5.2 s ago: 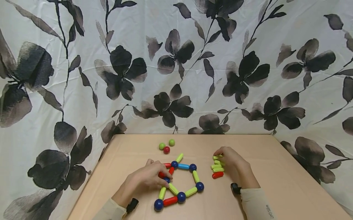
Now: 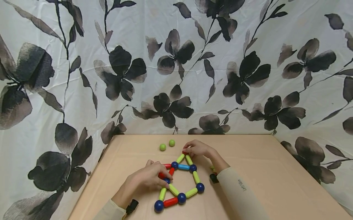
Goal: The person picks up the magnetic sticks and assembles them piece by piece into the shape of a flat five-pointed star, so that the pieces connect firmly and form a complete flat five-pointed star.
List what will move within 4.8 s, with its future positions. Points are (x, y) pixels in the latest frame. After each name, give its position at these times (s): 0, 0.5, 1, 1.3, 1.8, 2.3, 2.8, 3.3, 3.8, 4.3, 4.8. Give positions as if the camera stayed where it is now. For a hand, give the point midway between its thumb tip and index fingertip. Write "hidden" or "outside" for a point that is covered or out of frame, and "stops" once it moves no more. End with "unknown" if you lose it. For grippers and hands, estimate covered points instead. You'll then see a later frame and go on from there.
lime green magnetic stick: (189, 160) (189, 160) (189, 160) (189, 160) (189, 161) (184, 159) (172, 158) (166, 163) stops
red magnetic ball: (185, 152) (185, 152) (185, 153) (185, 153) (186, 153) (179, 153) (164, 154) (156, 162) stops
left hand: (170, 186) (170, 186) (170, 186) (170, 185) (177, 170) (174, 172) (170, 174) (170, 185) stops
right hand: (182, 152) (183, 155) (186, 153) (184, 167) (193, 175) (189, 172) (180, 165) (178, 165) (201, 156) (211, 167) (211, 166)

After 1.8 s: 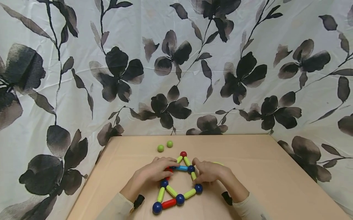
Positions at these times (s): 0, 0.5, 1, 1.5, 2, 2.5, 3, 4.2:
lime green magnetic stick: (188, 161) (182, 160) (170, 159) (164, 164) stops
red magnetic ball: (184, 154) (177, 154) (162, 155) (154, 163) stops
lime green magnetic stick: (218, 163) (218, 163) (218, 163) (218, 163) (218, 163) (213, 167) (214, 164) (212, 157)
left hand: (175, 171) (172, 173) (168, 175) (168, 186) stops
right hand: (191, 176) (187, 173) (179, 166) (176, 166) (199, 156) (209, 167) (209, 167) (209, 159)

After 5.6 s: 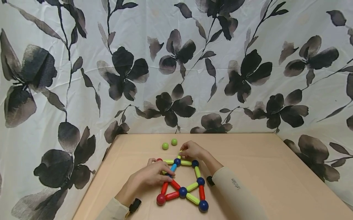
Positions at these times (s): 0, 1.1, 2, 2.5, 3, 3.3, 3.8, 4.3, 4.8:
lime green magnetic stick: hidden hidden (218, 163) (216, 156) (202, 150) (194, 153) (191, 156) stops
right hand: (178, 155) (182, 153) (214, 163) (213, 157) (200, 149) (192, 152) (188, 155) (186, 148) (175, 140)

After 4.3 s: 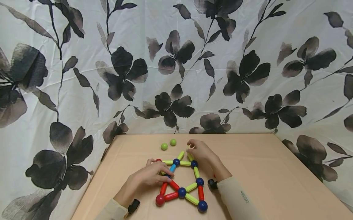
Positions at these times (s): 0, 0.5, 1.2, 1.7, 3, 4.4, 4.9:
lime green magnetic stick: (168, 163) (168, 163) (168, 163) (168, 163) (168, 163) (167, 163) (163, 172)
red magnetic ball: (158, 161) (158, 161) (158, 161) (158, 161) (158, 161) (156, 162) (151, 190)
lime green magnetic stick: (181, 156) (181, 156) (181, 156) (181, 156) (181, 156) (179, 156) (162, 163)
lime green magnetic stick: (190, 157) (190, 157) (190, 157) (190, 157) (190, 157) (187, 156) (168, 157)
green magnetic ball: (173, 142) (173, 142) (178, 142) (185, 148) (185, 151) (182, 150) (159, 157)
left hand: (171, 180) (171, 180) (170, 180) (170, 180) (171, 181) (170, 181) (171, 188)
right hand: (185, 148) (174, 140) (174, 145) (180, 149) (185, 150) (180, 196) (191, 186)

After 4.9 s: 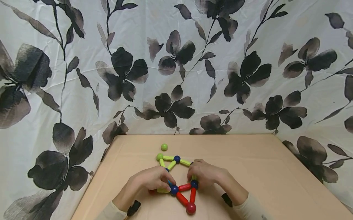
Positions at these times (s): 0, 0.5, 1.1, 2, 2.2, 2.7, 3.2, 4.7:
lime green magnetic stick: (163, 173) (159, 182) (160, 188) (162, 193) stops
red magnetic ball: (152, 191) (154, 192) (156, 199) (158, 206) stops
lime green magnetic stick: (162, 164) hidden hidden (161, 175) stops
lime green magnetic stick: (168, 158) (168, 159) (166, 162) (166, 166) stops
red magnetic stick: (220, 176) (220, 176) (221, 174) (198, 153) (185, 154) (177, 158) stops
left hand: (171, 189) (169, 176) (168, 179) (168, 184) stops
right hand: (192, 187) (199, 168) (211, 175) (196, 150) (184, 150) (177, 155) (177, 155) (185, 153)

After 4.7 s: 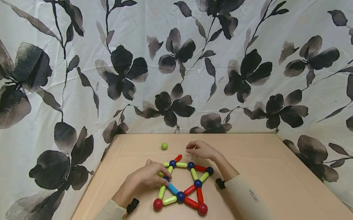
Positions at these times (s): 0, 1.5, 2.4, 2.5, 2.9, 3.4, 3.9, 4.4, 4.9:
lime green magnetic stick: hidden (211, 151) (191, 153) (190, 155) (189, 156) (187, 157) hidden hidden hidden
right hand: (185, 152) (208, 153) (188, 153) (188, 154) (186, 156) (184, 157) (178, 159) stops

